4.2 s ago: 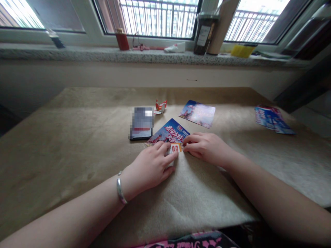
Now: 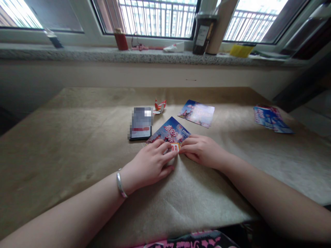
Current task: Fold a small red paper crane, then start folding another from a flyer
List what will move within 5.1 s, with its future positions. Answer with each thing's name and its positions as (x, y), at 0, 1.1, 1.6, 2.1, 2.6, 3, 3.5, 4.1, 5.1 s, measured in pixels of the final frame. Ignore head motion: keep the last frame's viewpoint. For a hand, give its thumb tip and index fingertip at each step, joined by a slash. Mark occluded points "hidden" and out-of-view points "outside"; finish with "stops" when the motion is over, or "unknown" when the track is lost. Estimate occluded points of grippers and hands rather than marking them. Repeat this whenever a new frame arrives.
folded blue and red flyer: (172, 134) (172, 135) (173, 135) (172, 135) (172, 135) (173, 135) (172, 135) (180, 142) (181, 145)
left hand: (174, 167)/(179, 153) (167, 158)/(167, 159) (163, 159)/(163, 162) (164, 161)/(169, 159) (163, 160)/(169, 160) (162, 160)/(165, 162) (165, 159)/(176, 153) (167, 158)/(178, 158) (160, 151)/(168, 150)
right hand: (185, 151)/(180, 155) (185, 151)/(180, 155) (185, 152)/(180, 154) (184, 153)/(178, 154) (186, 153)/(178, 155) (191, 150)/(185, 154) (189, 146)/(183, 147) (190, 143)/(182, 132) (189, 143)/(185, 137)

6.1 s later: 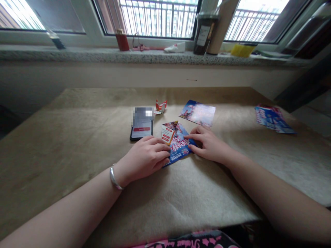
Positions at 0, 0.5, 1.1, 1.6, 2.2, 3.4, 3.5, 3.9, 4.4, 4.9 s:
folded blue and red flyer: (176, 142) (176, 143) (177, 143) (178, 140) (181, 140) (185, 139) stops
left hand: (170, 159)/(172, 157) (168, 161)/(175, 150) (167, 159)/(175, 146) (168, 164)/(178, 148) (168, 155)/(169, 156) (167, 156)/(179, 148) stops
right hand: (189, 145)/(184, 139) (188, 153)/(182, 143) (189, 159)/(178, 148) (189, 151)/(186, 154) (190, 148)/(186, 150) (190, 141)/(193, 144) (190, 141)/(193, 144) (190, 141)/(193, 144) (190, 139)/(192, 141) (190, 138)/(193, 140)

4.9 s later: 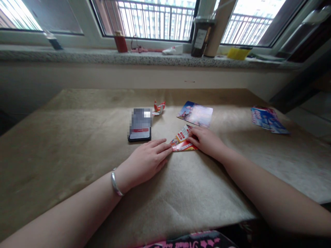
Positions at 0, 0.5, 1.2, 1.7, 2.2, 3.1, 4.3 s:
left hand: (168, 160)/(175, 150) (169, 166)/(179, 152) (170, 167)/(179, 154) (170, 163)/(173, 157) (169, 162)/(172, 157) (168, 162)/(169, 158) (162, 159)/(162, 161)
right hand: (188, 139)/(191, 140) (190, 139)/(193, 141) (179, 148)/(182, 148) (180, 146)/(183, 147) (179, 146)/(183, 147) (174, 151)/(181, 148) (174, 152)/(180, 149)

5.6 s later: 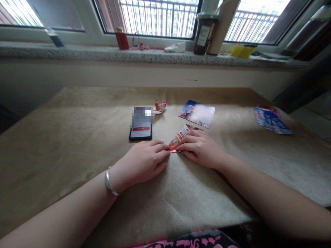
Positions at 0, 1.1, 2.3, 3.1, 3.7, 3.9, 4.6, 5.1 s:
right hand: (182, 151)/(176, 151) (188, 147)/(183, 149) (183, 149)/(176, 151) (180, 150)/(176, 152) (185, 149)/(181, 152) (188, 147)/(184, 150) (185, 148)/(181, 151) (189, 146)/(187, 149)

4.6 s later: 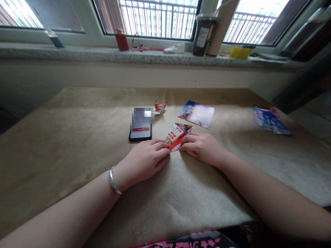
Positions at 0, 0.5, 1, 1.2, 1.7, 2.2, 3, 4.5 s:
left hand: (167, 157)/(172, 155) (167, 158)/(172, 155) (167, 158)/(171, 155) (167, 158)/(171, 155) (166, 158)/(171, 155) (167, 158)/(173, 153) (165, 156)/(168, 157) (158, 157)/(162, 160)
right hand: (184, 148)/(181, 151) (188, 147)/(186, 149) (194, 145)/(190, 147) (197, 144)/(192, 147) (203, 144)/(200, 147) (191, 146)/(187, 147) (182, 151)/(175, 152) (181, 154)/(173, 154)

